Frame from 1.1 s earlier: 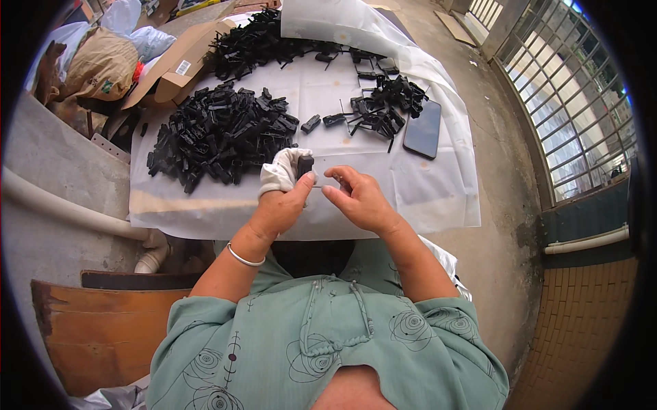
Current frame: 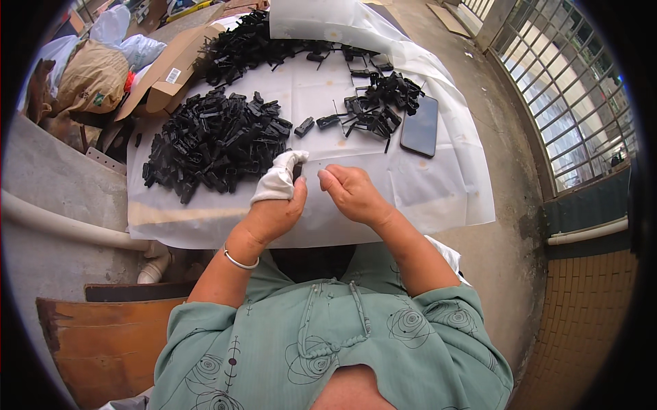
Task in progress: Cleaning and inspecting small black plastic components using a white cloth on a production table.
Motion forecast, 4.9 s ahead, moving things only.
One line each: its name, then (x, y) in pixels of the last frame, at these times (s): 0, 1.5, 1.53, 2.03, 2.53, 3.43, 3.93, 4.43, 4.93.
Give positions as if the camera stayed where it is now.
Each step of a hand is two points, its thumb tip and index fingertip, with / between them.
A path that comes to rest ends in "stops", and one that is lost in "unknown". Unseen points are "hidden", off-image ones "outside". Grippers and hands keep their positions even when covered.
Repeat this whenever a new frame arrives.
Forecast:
small black plastic component: (327, 121) (335, 189) (335, 189) (340, 204) (328, 198) (322, 191) (323, 197) (309, 178) (251, 86)
white cloth: (277, 178) (291, 190) (291, 189) (297, 203) (296, 203) (298, 192) (298, 193) (286, 182) (279, 176)
left hand: (301, 181)/(304, 160) (327, 192)/(322, 176) (327, 193)/(323, 176) (331, 212)/(334, 188) (327, 206)/(327, 185) (324, 199)/(331, 173) (328, 205)/(336, 191) (307, 181)/(310, 156) (306, 181)/(304, 148)
right hand: (323, 172)/(329, 182) (320, 229)/(324, 221) (321, 227)/(323, 220) (335, 194)/(342, 194) (332, 197)/(337, 208) (345, 207)/(346, 199) (338, 200)/(343, 204) (334, 175)/(340, 181) (341, 169)/(346, 160)

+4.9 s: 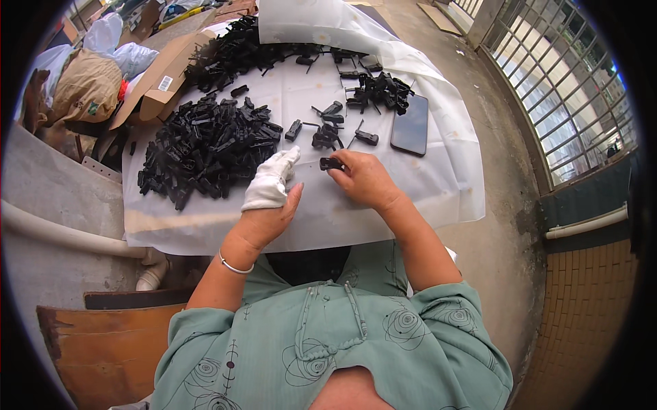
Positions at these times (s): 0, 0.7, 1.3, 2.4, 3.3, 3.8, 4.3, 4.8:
small black plastic component: (332, 164) (311, 196) (319, 193) (325, 201) (311, 197) (309, 199) stops
white cloth: (270, 180) (273, 189) (284, 194) (288, 203) (281, 201) (283, 210) (284, 215) (285, 217)
left hand: (297, 184)/(294, 152) (310, 187)/(304, 184) (321, 197)/(317, 186) (320, 214)/(322, 191) (312, 209)/(314, 192) (311, 211)/(309, 189) (306, 211)/(308, 187) (309, 214)/(310, 193)
right hand: (332, 172)/(337, 162) (314, 228)/(310, 220) (311, 222)/(317, 216) (320, 199)/(327, 190) (316, 204)/(320, 209) (314, 198)/(320, 211) (314, 203)/(320, 215) (311, 201)/(318, 215)

